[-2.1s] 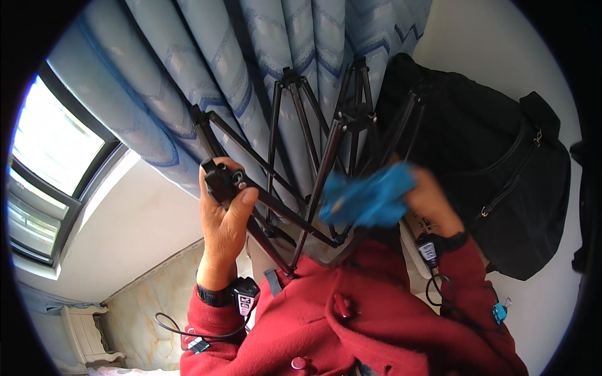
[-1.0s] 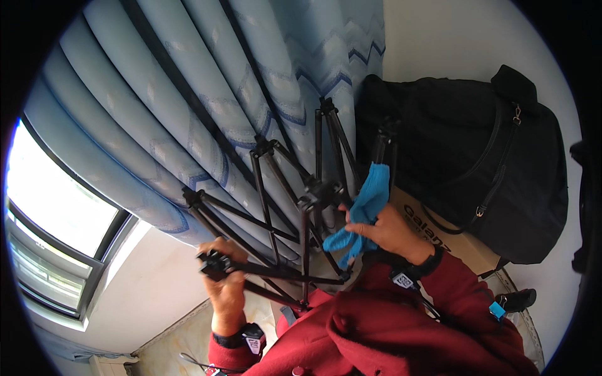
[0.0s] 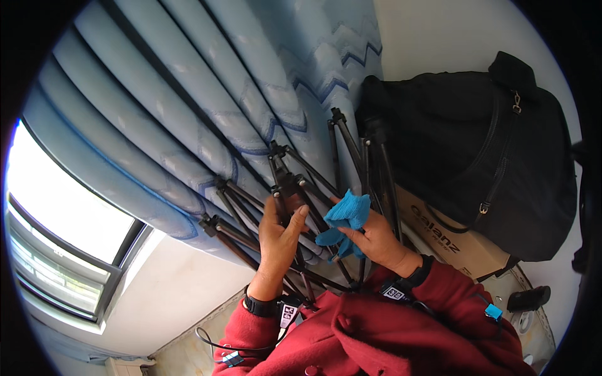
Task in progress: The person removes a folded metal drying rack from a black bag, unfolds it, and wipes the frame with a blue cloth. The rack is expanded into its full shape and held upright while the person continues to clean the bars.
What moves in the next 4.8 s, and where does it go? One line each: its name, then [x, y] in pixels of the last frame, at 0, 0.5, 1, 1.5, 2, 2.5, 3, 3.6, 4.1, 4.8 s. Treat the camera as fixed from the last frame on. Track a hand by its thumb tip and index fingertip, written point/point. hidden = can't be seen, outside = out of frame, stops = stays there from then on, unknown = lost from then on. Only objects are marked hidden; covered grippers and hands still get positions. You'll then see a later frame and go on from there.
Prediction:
black folding metal rack: [306, 216] [319, 210] [317, 209] [311, 218] [309, 223] [316, 217] [311, 216] [312, 226] [341, 275] [281, 317]
blue cloth: [346, 222] [417, 145] [426, 173] [393, 259] [391, 231] [411, 205] [398, 225] [399, 237] [427, 274] [354, 302]
left hand: [302, 212]/[281, 191] [298, 216]/[294, 207] [302, 214]/[298, 204] [302, 216]/[293, 208] [299, 217]/[289, 209] [298, 217]/[288, 210] [293, 210]/[286, 201] [295, 217]/[291, 216] [306, 296]/[319, 284] [246, 328]/[261, 329]
right hand: [343, 232]/[336, 215] [397, 167]/[398, 149] [411, 188]/[407, 168] [410, 257]/[391, 244] [388, 246]/[384, 236] [408, 212]/[409, 195] [386, 229]/[388, 219] [389, 240]/[389, 233] [410, 285]/[412, 267] [336, 314]/[325, 297]

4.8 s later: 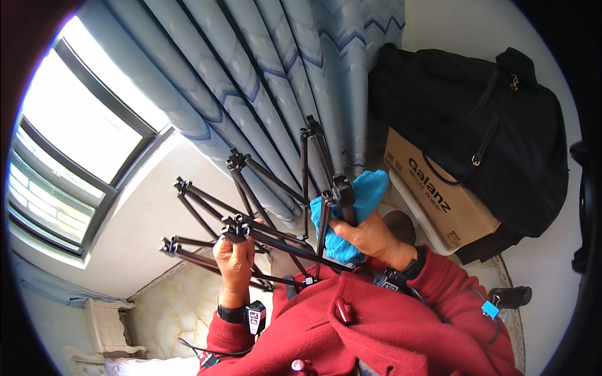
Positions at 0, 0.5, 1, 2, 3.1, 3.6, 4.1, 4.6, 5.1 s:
black folding metal rack: [273, 221] [279, 218] [255, 222] [233, 225] [242, 224] [244, 220] [268, 204] [272, 208] [234, 229]
blue cloth: [348, 214] [341, 229] [339, 233] [304, 205] [373, 112] [331, 217] [321, 198] [335, 203] [317, 181]
left hand: [234, 232]/[249, 237] [243, 225]/[214, 206] [320, 189]/[317, 178] [286, 249]/[274, 221] [343, 254]/[332, 224] [309, 263]/[297, 226] [297, 262]/[282, 221] [282, 259]/[269, 221] [313, 229]/[280, 174]
right hand: [329, 224]/[321, 204] [328, 234]/[328, 230] [339, 251]/[331, 234] [316, 220]/[309, 209] [390, 110]/[374, 92] [339, 219]/[332, 216] [330, 207]/[326, 201] [332, 206]/[335, 208] [312, 240]/[301, 190]

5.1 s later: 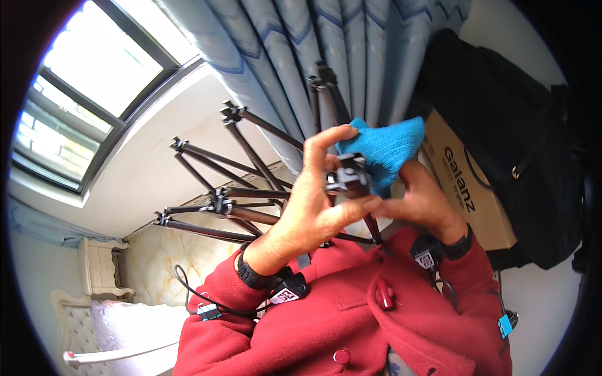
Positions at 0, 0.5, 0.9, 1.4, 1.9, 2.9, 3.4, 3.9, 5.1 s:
black folding metal rack: [273, 183] [287, 181] [311, 172] [334, 148] [328, 187] [335, 204] [337, 204] [338, 204] [342, 213]
blue cloth: [384, 149] [380, 134] [411, 136] [399, 131] [370, 171] [377, 198] [386, 199] [383, 202] [379, 213]
left hand: [374, 204]/[347, 129] [177, 239]/[148, 202] [175, 134]/[192, 146] [260, 134]/[258, 126] [286, 186]/[291, 184] [302, 217]/[300, 213] [308, 219]/[307, 216] [310, 218]/[312, 217] [313, 223]/[314, 220]
right hand: [365, 215]/[360, 153] [390, 176]/[387, 161] [419, 168]/[417, 145] [397, 152]/[398, 145] [369, 185]/[371, 182] [370, 222]/[376, 205] [376, 215]/[384, 210] [377, 219]/[387, 216] [373, 223]/[380, 220]

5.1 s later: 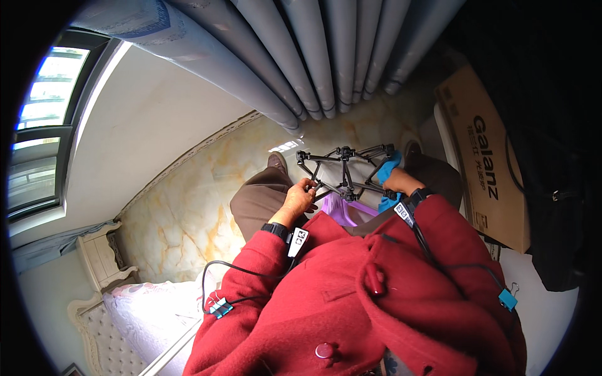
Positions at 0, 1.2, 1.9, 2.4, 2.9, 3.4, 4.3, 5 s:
black folding metal rack: [346, 175] [333, 136] [333, 140] [334, 140] [337, 145] [342, 135] [262, 137] [250, 145]
blue cloth: [388, 174] [427, 161] [436, 170] [435, 179] [447, 179] [483, 189] [418, 231] [410, 248]
left hand: [314, 190]/[315, 185] [240, 174]/[235, 168] [341, 188]/[328, 181] [334, 181]/[326, 180] [322, 163]/[322, 169] [242, 147]/[254, 159] [160, 209]/[165, 202] [295, 314]/[290, 317]
right hand: [382, 187]/[389, 182] [421, 168]/[422, 166] [429, 179]/[427, 168] [423, 183]/[427, 180] [433, 182]/[437, 163] [488, 179]/[486, 162] [395, 264]/[398, 240] [383, 284]/[385, 262]

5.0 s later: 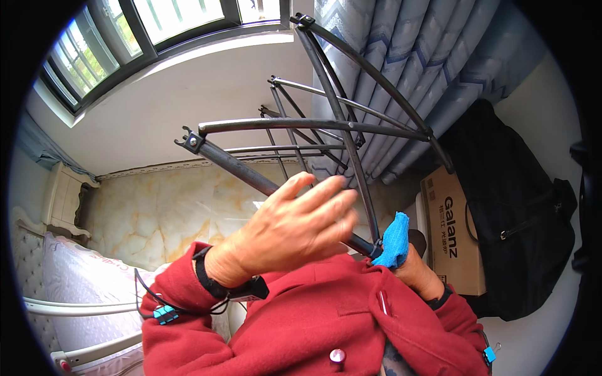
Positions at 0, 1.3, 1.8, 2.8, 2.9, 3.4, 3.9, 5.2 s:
black folding metal rack: [315, 141] [288, 163] [311, 175] [300, 220] [308, 211] [344, 201] [345, 199] [305, 181]
blue cloth: [394, 242] [406, 244] [433, 240] [418, 204] [415, 206] [430, 229] [413, 168] [413, 223]
left hand: [328, 229]/[332, 219] [228, 150]/[256, 109] [267, 135]/[237, 124] [357, 149]/[341, 113] [371, 145]/[360, 114] [370, 141]/[357, 112] [371, 144]/[364, 117] [260, 130]/[266, 133]
right hand: [370, 272]/[373, 254] [396, 250]/[396, 242] [423, 231]/[423, 233] [406, 206]/[404, 196] [407, 208]/[407, 192] [412, 229]/[412, 210] [397, 194]/[399, 168] [406, 214]/[408, 201]

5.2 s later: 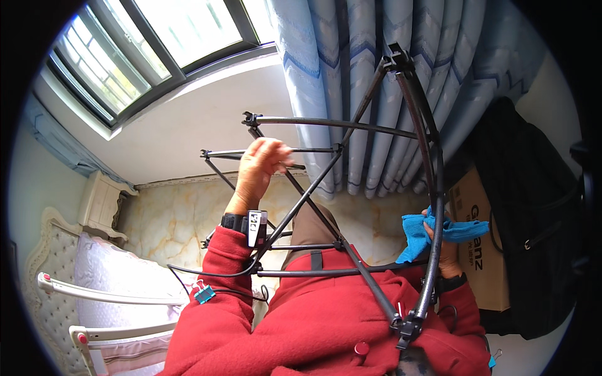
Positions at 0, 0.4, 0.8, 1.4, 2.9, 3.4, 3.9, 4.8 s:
black folding metal rack: [325, 193] [318, 196] [317, 196] [341, 185] [346, 221] [339, 199] [339, 212] [347, 231]
blue cloth: [431, 233] [431, 230] [428, 231] [445, 214] [471, 293] [494, 241] [492, 256] [425, 283]
left hand: [279, 147]/[285, 149] [246, 161]/[259, 166] [218, 170]/[229, 172] [281, 220]/[290, 242] [312, 289]/[312, 274] [326, 254]/[330, 255] [319, 249]/[324, 247] [335, 292]/[336, 282]
right hand: [424, 224]/[425, 211] [425, 219]/[426, 208] [429, 220]/[432, 206] [447, 216]/[450, 206] [488, 292]/[486, 281] [496, 238]/[500, 228] [498, 248]/[504, 243] [392, 304]/[406, 273]

